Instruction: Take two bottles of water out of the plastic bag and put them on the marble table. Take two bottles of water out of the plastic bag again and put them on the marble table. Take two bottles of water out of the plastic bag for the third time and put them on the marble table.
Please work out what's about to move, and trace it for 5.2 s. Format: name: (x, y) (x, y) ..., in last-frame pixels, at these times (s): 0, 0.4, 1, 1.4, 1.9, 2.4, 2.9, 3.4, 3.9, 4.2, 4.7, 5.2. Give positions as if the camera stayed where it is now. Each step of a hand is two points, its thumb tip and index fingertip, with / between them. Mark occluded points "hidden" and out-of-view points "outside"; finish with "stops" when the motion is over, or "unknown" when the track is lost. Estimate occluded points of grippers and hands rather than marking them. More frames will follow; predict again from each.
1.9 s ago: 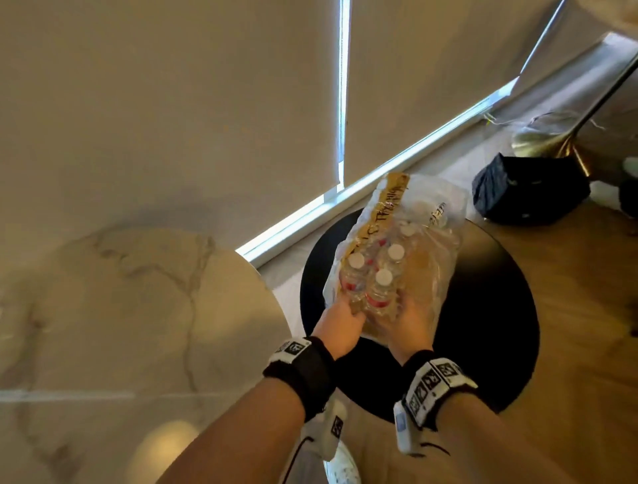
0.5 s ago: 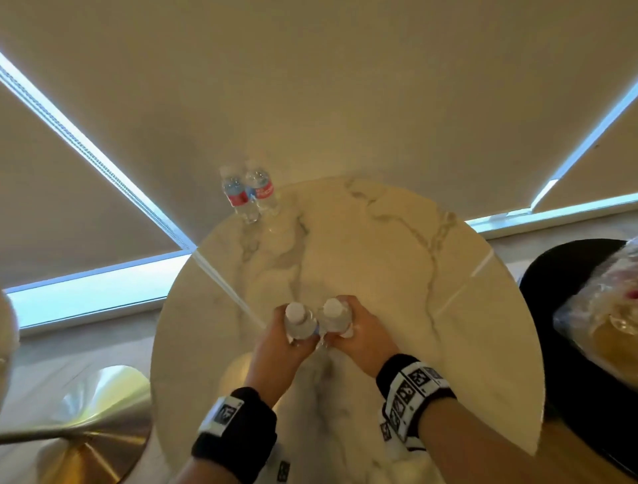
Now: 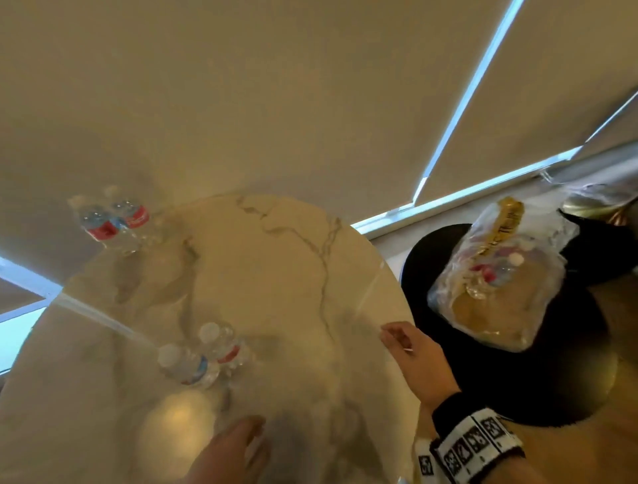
small water bottle: hidden hidden (489, 265) (474, 290) (224, 408) (212, 403) stops
small water bottle: (495, 274) (495, 274) (501, 288) (501, 306) (263, 380) (247, 376) stops
small water bottle: hidden hidden hidden hidden hidden hidden hidden hidden (494, 274) (399, 329) (281, 410) (279, 408)
small water bottle: hidden hidden (500, 262) (500, 262) (500, 262) (500, 262) (500, 262) (507, 265) (522, 278) (430, 310) (312, 372) (305, 376)
left hand: (274, 433)/(272, 414) (493, 317)/(490, 309) (509, 269)/(492, 256) (498, 308)/(475, 276) (250, 416)/(222, 390) (260, 456)/(246, 454) (514, 298)/(503, 297) (498, 261)/(499, 255) (516, 288)/(492, 258) (424, 343)/(394, 310) (306, 409)/(279, 389) (364, 434)/(349, 421)
right hand: (381, 338)/(380, 335) (497, 292)/(510, 287) (503, 289)/(513, 270) (502, 321)/(509, 290) (253, 414)/(259, 362) (322, 374)/(325, 359) (503, 284)/(506, 283) (504, 265)/(512, 252) (514, 285)/(527, 263) (427, 332)/(432, 297) (302, 407)/(302, 361) (411, 349)/(411, 344)

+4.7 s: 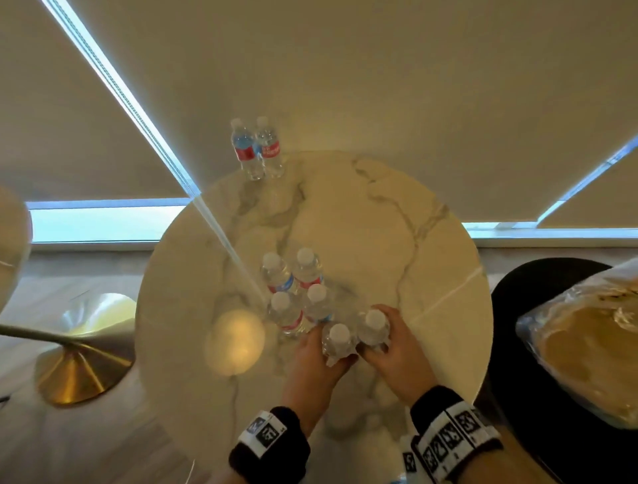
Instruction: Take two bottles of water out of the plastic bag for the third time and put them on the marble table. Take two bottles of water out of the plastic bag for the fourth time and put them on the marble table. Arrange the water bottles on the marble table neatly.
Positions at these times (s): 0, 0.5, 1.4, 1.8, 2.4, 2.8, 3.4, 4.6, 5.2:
small water bottle: (278, 275) (278, 275) (278, 275) (278, 275) (278, 275) (278, 275) (278, 275) (281, 273) (290, 170)
small water bottle: (308, 271) (308, 271) (308, 271) (308, 271) (308, 271) (308, 271) (308, 271) (307, 271) (317, 166)
small water bottle: hidden hidden hidden hidden outside (566, 296) (401, 279) hidden hidden
small water bottle: hidden hidden outside outside outside outside (439, 282) (422, 285) (422, 285)
left hand: (360, 353)/(343, 325) (404, 400)/(392, 384) outside/(632, 308) outside outside (586, 316)/(550, 286) (413, 291)/(386, 274) (278, 268)/(278, 251) (290, 150)/(291, 140)
right hand: (356, 349)/(369, 313) (481, 351)/(483, 347) outside outside outside outside/(630, 335) (420, 302)/(431, 273) (302, 259)/(306, 247) (309, 147)/(317, 140)

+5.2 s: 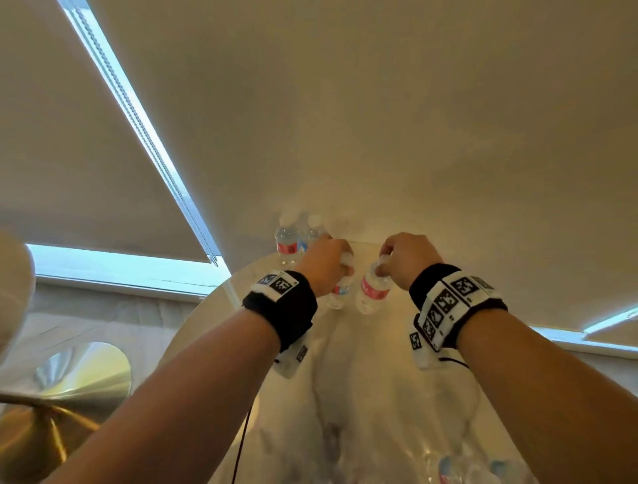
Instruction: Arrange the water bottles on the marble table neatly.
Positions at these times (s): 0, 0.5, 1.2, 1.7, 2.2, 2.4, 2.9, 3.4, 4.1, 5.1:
small water bottle: (341, 282) (340, 251) (338, 244) stops
small water bottle: (375, 285) (360, 251) (362, 246) stops
small water bottle: outside outside outside (320, 440) (287, 266) (286, 268) (285, 261) stops
small water bottle: outside outside outside (362, 433) (318, 269) (313, 265) stops
small water bottle: outside outside outside outside outside outside outside outside (343, 349) (347, 260)
small water bottle: outside outside outside outside outside outside outside outside (370, 361) (375, 268)
left hand: (350, 269)/(349, 255) (342, 234)/(338, 226) (363, 473)/(357, 443) (330, 446)/(331, 414) (294, 247)/(292, 234) (292, 247)/(290, 237) (314, 307)/(307, 275) outside (350, 344)/(353, 323) (384, 301)/(378, 276)
right hand: (375, 273)/(382, 263) (364, 236)/(367, 225) (376, 476)/(381, 443) (367, 439)/(363, 415) (325, 253)/(318, 252) (315, 250)/(311, 243) (356, 341)/(366, 327) outside (385, 346)/(386, 338) (430, 305)/(439, 291)

